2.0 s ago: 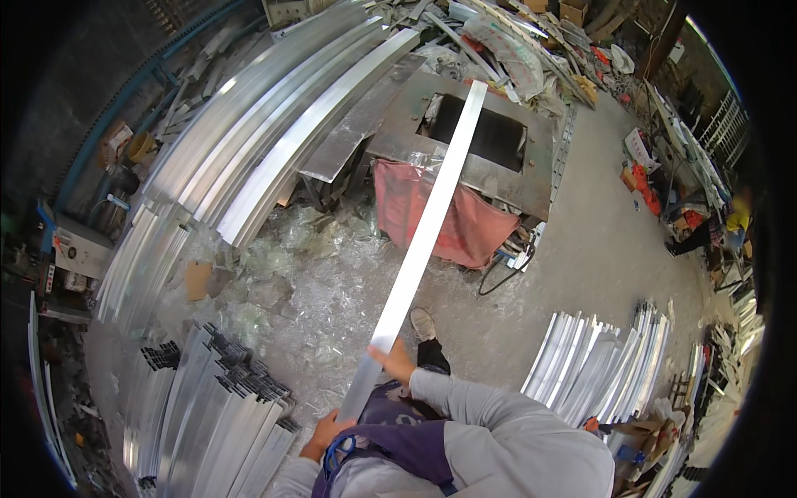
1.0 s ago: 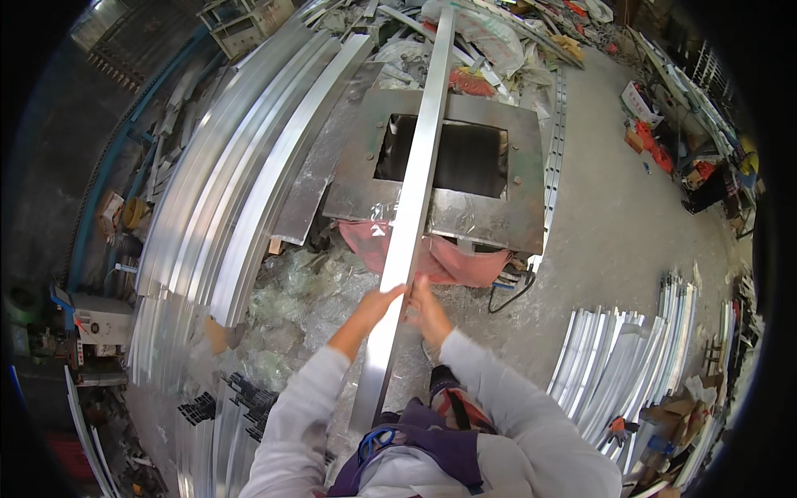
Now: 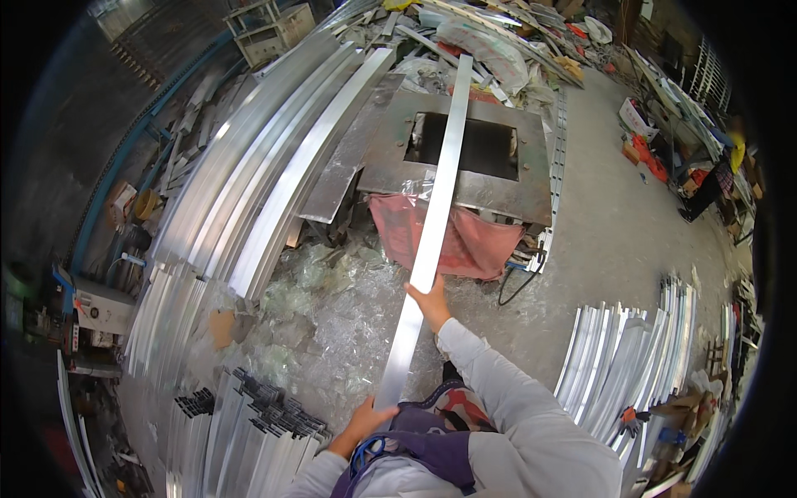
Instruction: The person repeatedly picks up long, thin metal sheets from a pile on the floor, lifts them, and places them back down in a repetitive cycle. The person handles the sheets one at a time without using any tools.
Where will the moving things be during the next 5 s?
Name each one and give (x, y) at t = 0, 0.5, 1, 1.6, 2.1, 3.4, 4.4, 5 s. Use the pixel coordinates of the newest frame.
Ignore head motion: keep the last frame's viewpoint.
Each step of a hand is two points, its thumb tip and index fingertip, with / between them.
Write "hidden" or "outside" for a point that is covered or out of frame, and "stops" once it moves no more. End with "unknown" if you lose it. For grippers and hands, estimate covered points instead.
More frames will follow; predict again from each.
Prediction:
long silver aluminium profile: (435, 230) (431, 249) (440, 206) (432, 247) (429, 258) (431, 279) (436, 200) (436, 250)
left hand: (395, 409)/(380, 399) (371, 384)/(390, 394) (408, 322)/(398, 318) (400, 391)/(397, 373) (377, 444)/(376, 433) (380, 478)/(372, 463) (436, 227)/(421, 218) (392, 417)/(387, 403)
right hand: (407, 286)/(430, 272) (405, 352)/(403, 338) (442, 260)/(432, 262) (430, 311)/(437, 306) (383, 312)/(385, 286) (383, 364)/(380, 342) (425, 156)/(426, 137) (394, 312)/(395, 285)

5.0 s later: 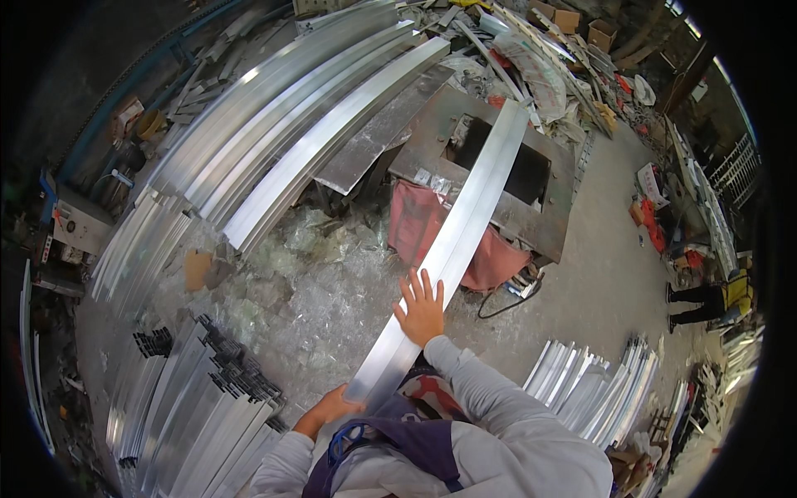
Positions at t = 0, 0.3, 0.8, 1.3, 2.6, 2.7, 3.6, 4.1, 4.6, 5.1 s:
long silver aluminium profile: (451, 255) (419, 289) (373, 258) (340, 148) (313, 150) (314, 154) (324, 124) stops
long silver aluminium profile: hidden hidden hidden hidden hidden hidden (276, 118) (276, 118) (283, 118) (302, 112)
left hand: (366, 407)/(361, 391) (321, 446)/(317, 427) (294, 412)/(287, 391) (239, 333)/(222, 304) (226, 250)/(233, 268) (230, 249)/(240, 266) (239, 216)/(229, 200) (240, 188)/(229, 168) (233, 185)/(226, 174) (260, 182)/(248, 170)
right hand: (395, 304)/(403, 278) (380, 352)/(394, 324) (338, 320)/(340, 308) (340, 159)/(346, 160) (332, 164)/(313, 146) (328, 167)/(306, 151) (322, 194)/(322, 182) (309, 198)/(308, 189) (311, 207)/(311, 199) (332, 98)/(328, 114)

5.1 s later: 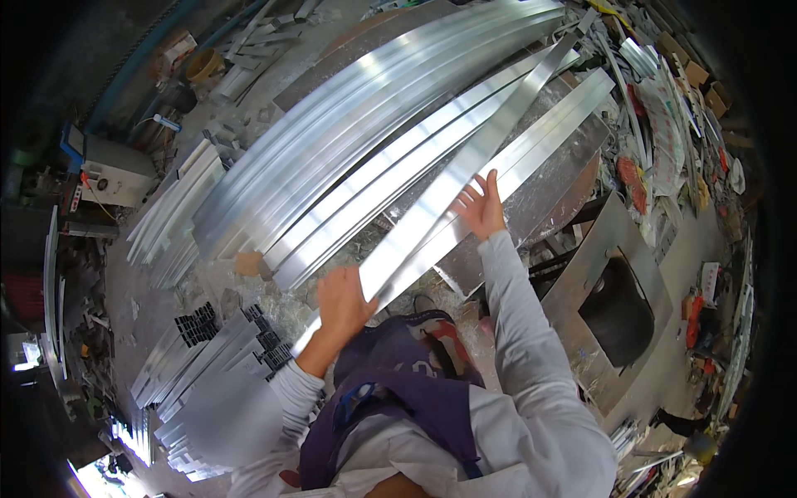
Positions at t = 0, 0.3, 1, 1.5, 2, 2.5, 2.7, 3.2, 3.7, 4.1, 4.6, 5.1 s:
long silver aluminium profile: (446, 190) (462, 217) (550, 348) (565, 372) (555, 377) (513, 435) (514, 433) (553, 373) (536, 388) (493, 445) (506, 425) (554, 364)
left hand: (373, 296)/(356, 271) (388, 340)/(370, 315) (367, 454)/(356, 433) (420, 482)/(415, 466) (469, 463)/(464, 443) outside outside/(366, 495) (501, 438)/(491, 417) (438, 465)/(437, 446) outside (372, 482)/(371, 479) (501, 433)/(491, 413)
right hand: (490, 174)/(470, 176) (487, 193)/(468, 188) (526, 388)/(505, 369) (550, 395)/(529, 382) (568, 380)/(583, 364) (419, 470)/(425, 461) (405, 483)/(408, 475) (582, 362)/(588, 354) (512, 424)/(511, 401) (401, 488)/(394, 484) (454, 465)/(444, 465) (575, 368)/(574, 360)

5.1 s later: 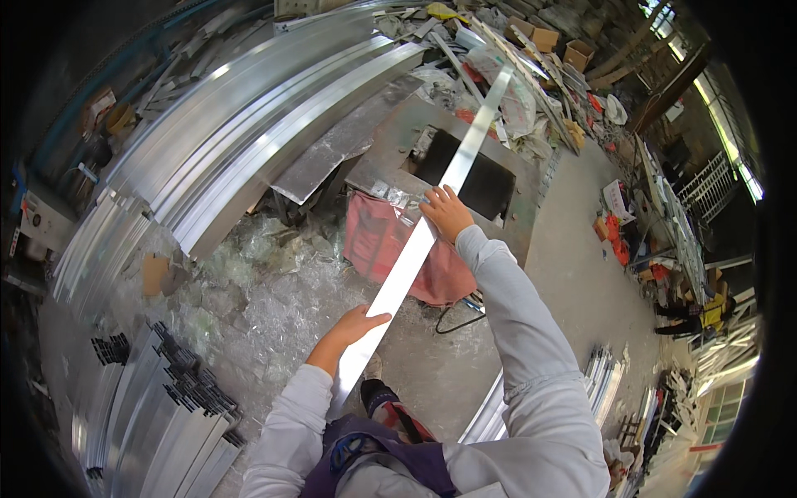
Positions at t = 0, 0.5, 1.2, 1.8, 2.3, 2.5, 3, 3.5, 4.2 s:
long silver aluminium profile: (420, 245) (381, 309) (387, 282) (403, 256) (318, 418) (315, 427) (396, 317) (403, 286) (365, 350)
left hand: (385, 321)/(372, 316) (274, 457)/(288, 463) (319, 407)/(313, 402) (357, 339)/(343, 340) (269, 466)/(276, 468) (275, 477)/(283, 482) (378, 363)/(388, 362) (374, 363)/(360, 339) outside/(271, 496)
right hand: (429, 219)/(421, 211) (326, 406)/(319, 404) (367, 323)/(352, 319) (398, 243)/(392, 238) (312, 419)/(310, 416) (313, 429)/(310, 423) (429, 270)/(415, 258) (429, 259)/(414, 239) (302, 451)/(297, 447)

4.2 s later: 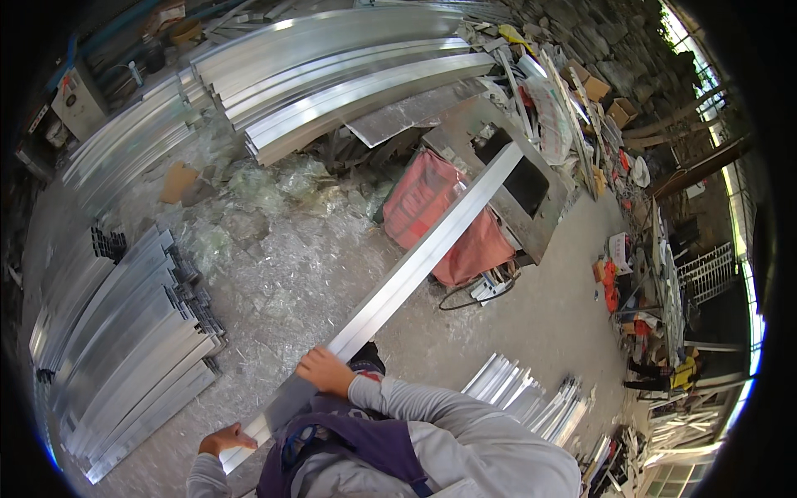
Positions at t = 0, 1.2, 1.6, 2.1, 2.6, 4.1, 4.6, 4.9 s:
long silver aluminium profile: (396, 289) (454, 220) (405, 275) (429, 248) (481, 197) (486, 185) (452, 206) (422, 243)
left hand: (255, 445)/(244, 429) (379, 306)/(359, 294) (263, 428)/(250, 416) (311, 362)/(315, 363) (464, 228)/(446, 227) (452, 226)/(426, 230) (370, 288)/(349, 283) (284, 387)/(278, 386)
right hand: (311, 373)/(307, 367) (448, 227)/(441, 214) (326, 355)/(321, 349) (403, 279)/(395, 263) (492, 192)/(489, 175) (436, 315)/(449, 292) (421, 254)/(433, 258) (362, 291)/(377, 290)

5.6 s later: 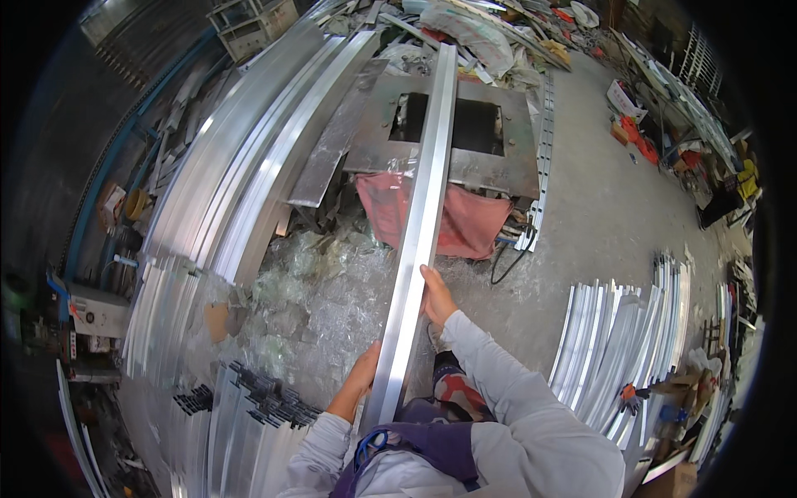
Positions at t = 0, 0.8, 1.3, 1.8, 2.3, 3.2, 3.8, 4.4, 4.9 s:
long silver aluminium profile: (422, 230) (423, 236) (411, 287) (426, 199) (440, 161) (425, 266) (436, 181) (423, 189) (411, 268)
left hand: (374, 343)/(392, 350) (396, 385)/(391, 365) (362, 480)/(359, 470) (415, 278)/(409, 278) (440, 184)/(434, 188) (366, 470)/(359, 462) (427, 247)/(413, 236) (409, 279)/(400, 269) (369, 457)/(363, 444)
right hand: (422, 268)/(413, 267) (407, 301)/(419, 296) (379, 426)/(379, 414) (398, 337)/(406, 331) (420, 246)/(429, 245) (370, 399)/(360, 378) (414, 198)/(414, 173) (411, 207)/(414, 179) (383, 417)/(378, 390)

